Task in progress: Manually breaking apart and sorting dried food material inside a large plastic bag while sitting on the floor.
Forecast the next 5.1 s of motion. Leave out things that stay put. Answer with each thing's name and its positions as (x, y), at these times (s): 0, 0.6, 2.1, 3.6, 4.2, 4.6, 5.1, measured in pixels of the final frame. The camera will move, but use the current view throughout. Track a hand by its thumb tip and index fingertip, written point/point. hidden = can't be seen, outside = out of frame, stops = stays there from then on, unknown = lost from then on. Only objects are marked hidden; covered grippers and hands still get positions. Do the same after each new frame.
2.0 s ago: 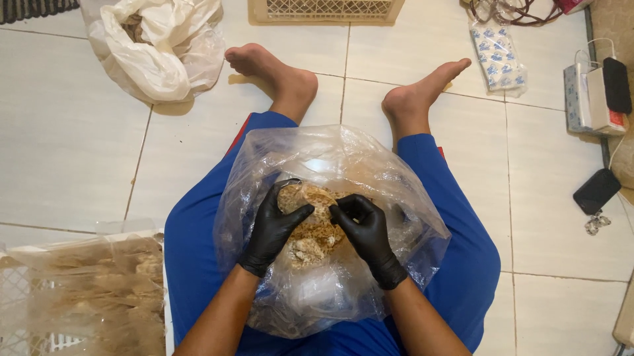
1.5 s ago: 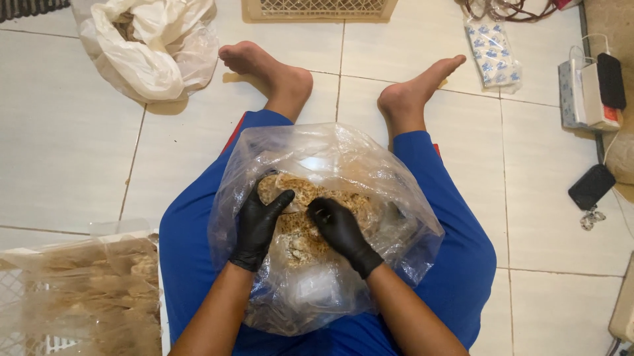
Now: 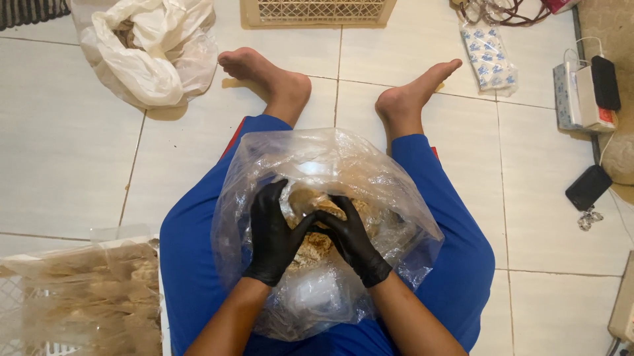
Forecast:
small clear pouch of round chips: (307, 206) (314, 200) (315, 225) (319, 223) stops
left hand: (320, 216)/(291, 185) (326, 220)/(324, 218) (299, 228)/(298, 198) (309, 230)/(313, 210) (310, 240)/(311, 209) (287, 191)/(308, 187) (302, 225)/(310, 193)
right hand: (316, 211)/(324, 195) (320, 209)/(330, 192) (329, 217)/(336, 208) (352, 221)/(361, 201) (355, 221)/(359, 212) (357, 216)/(356, 201) (354, 227)/(363, 228)

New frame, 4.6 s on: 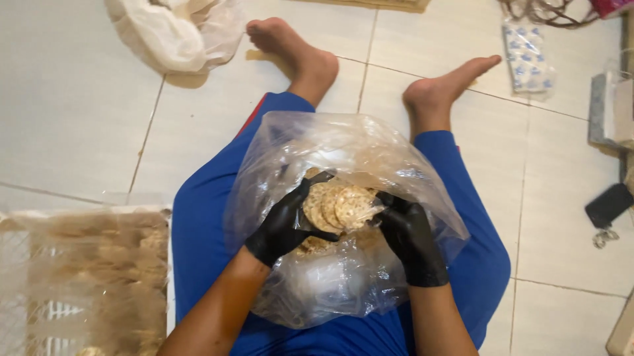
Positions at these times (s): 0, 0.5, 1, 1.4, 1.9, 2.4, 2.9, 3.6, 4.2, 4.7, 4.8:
small clear pouch of round chips: (339, 208) (338, 211) (321, 190) (323, 193) (322, 191) (321, 189) (321, 191) (337, 217) (336, 225) (342, 210) (343, 215)
small folded chip: hidden hidden hidden hidden hidden (371, 193) (370, 193) (357, 219) (357, 213) (357, 207) (357, 217)
left hand: (309, 177)/(329, 175) (322, 214)/(332, 183) (294, 174)/(313, 165) (292, 163)/(311, 161) (293, 165)/(310, 164) (309, 203)/(301, 179) (308, 180)/(307, 165) (333, 208)/(333, 199) (337, 212)/(338, 207) (330, 211)/(338, 184) (332, 216)/(339, 187)
right hand: (376, 211)/(376, 195) (373, 222)/(383, 224) (322, 241)/(330, 224) (315, 247)/(317, 221) (319, 244)/(318, 225) (382, 202)/(389, 195) (382, 195)/(387, 194) (365, 220)/(371, 211) (355, 241)/(357, 244) (380, 234)/(380, 202) (381, 227)/(365, 212)

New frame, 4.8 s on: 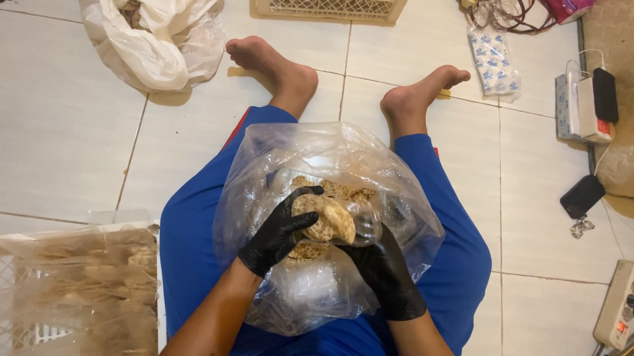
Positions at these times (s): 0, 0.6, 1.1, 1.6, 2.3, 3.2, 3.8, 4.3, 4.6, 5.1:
small clear pouch of round chips: (326, 219) (324, 230) (326, 227) (326, 224) (320, 228) (358, 255) (372, 308) (361, 300) (355, 310) (358, 304)
small folded chip: (340, 220) (338, 237) (339, 233) (340, 233) (332, 230) hidden hidden hidden hidden hidden
left hand: (316, 219)/(321, 191) (318, 219)/(319, 204) (313, 217)/(316, 196) (312, 216)/(316, 191) (297, 205)/(312, 197) (356, 280)/(352, 276) (350, 323)/(347, 327) (343, 301)/(334, 292) (330, 288)/(337, 286) (349, 301)/(341, 292)
right hand: (364, 228)/(348, 214) (362, 227)/(387, 226) (366, 240)/(371, 218) (375, 245)/(375, 232) (384, 236)/(391, 222) (378, 266)/(375, 222) (392, 355)/(397, 340) (378, 330)/(382, 315) (373, 323)/(392, 305) (371, 308)/(386, 304)

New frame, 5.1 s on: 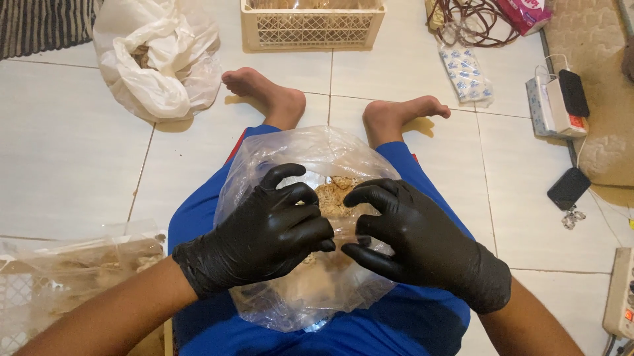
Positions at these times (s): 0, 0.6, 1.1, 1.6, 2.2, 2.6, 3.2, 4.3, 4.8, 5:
small clear pouch of round chips: (339, 247) (339, 251) (303, 255) (319, 239) (330, 275) (328, 268) (310, 241) (324, 246) (335, 238) (338, 248)
left hand: (330, 243)/(322, 236) (330, 243)/(328, 242) (320, 216)/(312, 206) (332, 204)/(328, 199) (349, 225)/(339, 193) (362, 238)/(357, 226) (335, 168)/(330, 140) (329, 260)/(325, 230) (321, 234)/(324, 218) (323, 234)/(329, 225)
right hand: (350, 250)/(364, 249) (355, 274)/(348, 232) (310, 270)/(303, 223) (313, 245)/(323, 215) (332, 258)/(313, 236) (315, 260)/(312, 235) (311, 268)/(307, 223) (340, 234)/(339, 212) (357, 238)/(352, 235) (356, 241)/(359, 239)

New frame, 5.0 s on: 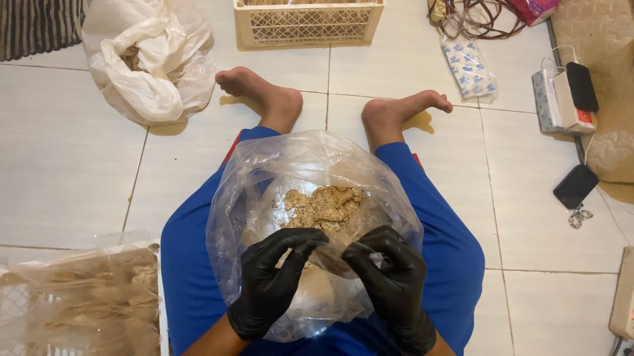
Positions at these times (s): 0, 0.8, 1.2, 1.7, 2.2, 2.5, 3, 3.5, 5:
small clear pouch of round chips: (333, 256) (282, 259) (164, 271) outside (89, 308) (94, 299) (105, 268) (105, 268) hidden
large clear plastic bag of chips: (314, 232) (314, 232) (314, 232) (314, 232) (314, 232) (314, 232) (314, 232) (314, 232) (310, 206)
left hand: (312, 249)/(319, 239) (224, 243)/(226, 239) outside outside (76, 338)/(81, 345) (67, 326)/(55, 330) (54, 303)/(26, 305) (32, 268)/outside (309, 243)/(310, 241)
right hand: (348, 255)/(351, 253) (292, 260)/(294, 253) (107, 303)/(93, 296) outside (27, 317)/(37, 314) (22, 312)/(13, 305) (106, 300)/(92, 289) (316, 237)/(309, 225) (313, 295)/(304, 290)

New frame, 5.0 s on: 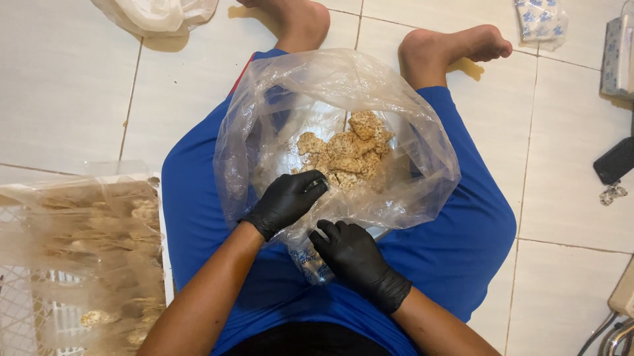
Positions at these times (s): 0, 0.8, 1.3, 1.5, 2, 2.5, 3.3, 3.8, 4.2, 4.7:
large clear plastic bag of chips: (335, 146) (336, 146) (335, 147) (336, 146) (335, 148) (335, 148) (336, 151) (337, 150) (338, 157) (342, 166)
empty clear plastic pouch: hidden hidden hidden hidden hidden (312, 245) (323, 241) (326, 241) (384, 227) (362, 180)
left hand: (323, 187)/(324, 185) (326, 192)/(327, 185) (327, 190)/(327, 186) (326, 188)/(327, 185) (325, 188)/(325, 185) (325, 189)/(326, 185) (326, 192)/(326, 189) (325, 194)/(327, 187) (336, 225)/(344, 212) (331, 242)/(332, 235)
right hand: (321, 240)/(313, 234) (316, 241)/(317, 224) (316, 235)/(318, 238) (310, 251)/(319, 239) (317, 233)/(321, 234) (320, 232)/(316, 235) (336, 230)/(340, 226) (350, 249)/(355, 242) (437, 212)/(433, 200) (404, 170)/(403, 166)

